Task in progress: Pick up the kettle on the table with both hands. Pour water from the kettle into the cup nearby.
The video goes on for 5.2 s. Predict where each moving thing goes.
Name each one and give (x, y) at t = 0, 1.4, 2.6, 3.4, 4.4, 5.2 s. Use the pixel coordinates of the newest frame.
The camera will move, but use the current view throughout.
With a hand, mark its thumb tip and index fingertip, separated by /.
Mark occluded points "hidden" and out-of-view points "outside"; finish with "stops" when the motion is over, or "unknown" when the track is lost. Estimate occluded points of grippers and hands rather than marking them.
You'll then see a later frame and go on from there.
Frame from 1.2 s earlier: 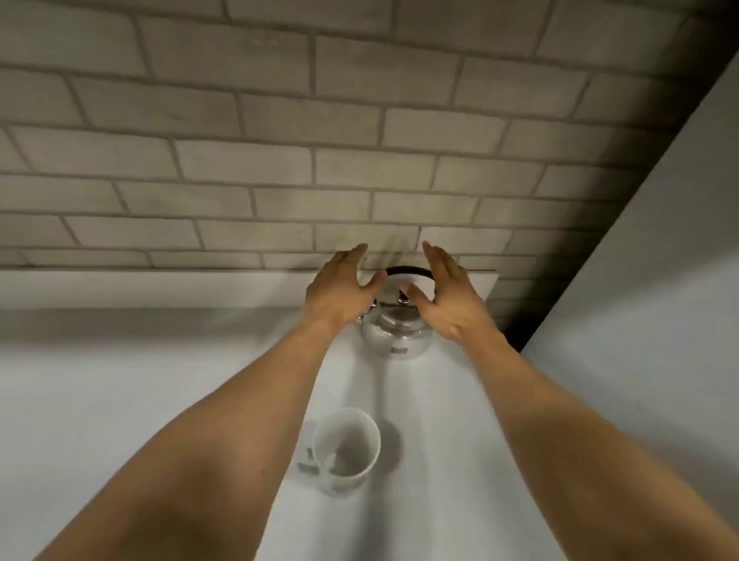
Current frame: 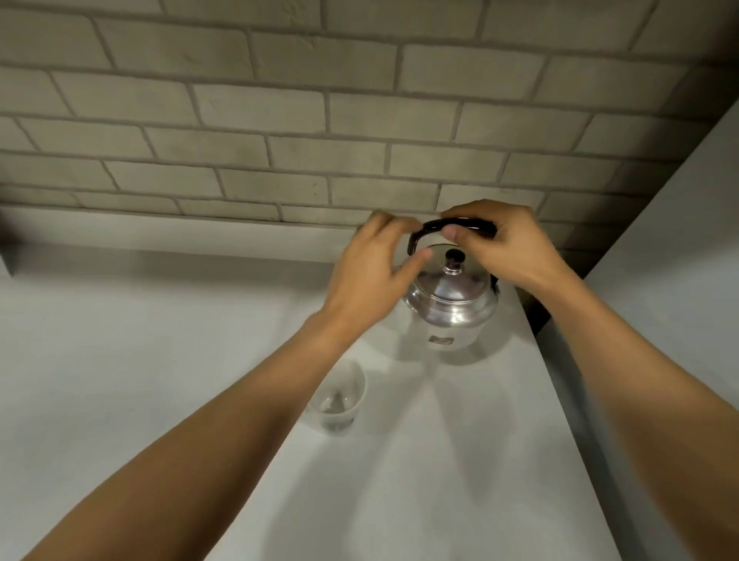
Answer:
silver kettle with black handle: (450, 298) (462, 399) (463, 381) (471, 371) (475, 364) (469, 363)
left hand: (426, 253)/(417, 226) (438, 412)/(433, 373) (448, 395)/(435, 353) (454, 391)/(438, 349) (449, 385)/(433, 346) (442, 387)/(426, 348)
right hand: (447, 227)/(439, 217) (388, 345)/(385, 323) (348, 346)/(349, 334) (343, 346)/(348, 324) (347, 327)/(347, 314) (345, 327)/(345, 313)

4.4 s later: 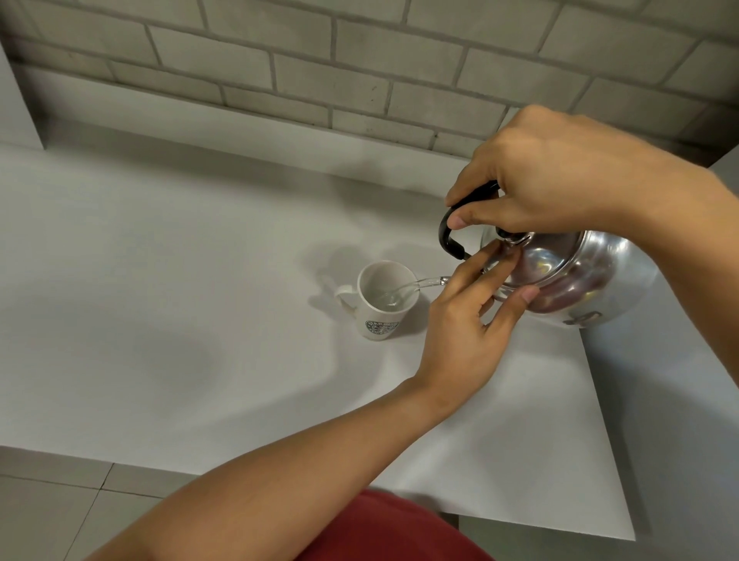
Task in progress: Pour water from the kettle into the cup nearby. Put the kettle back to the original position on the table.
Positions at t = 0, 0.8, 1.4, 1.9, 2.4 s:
silver kettle with black handle: (559, 266) (551, 266) (523, 309) (523, 306) (494, 219)
left hand: (520, 289)/(507, 252) (512, 290)/(499, 254) (501, 320)/(502, 288) (502, 245)/(495, 216) (479, 162)/(485, 163)
right hand: (444, 212)/(438, 204) (438, 214)/(433, 204) (503, 236)/(500, 217) (534, 245)/(533, 227) (545, 167)/(539, 154)

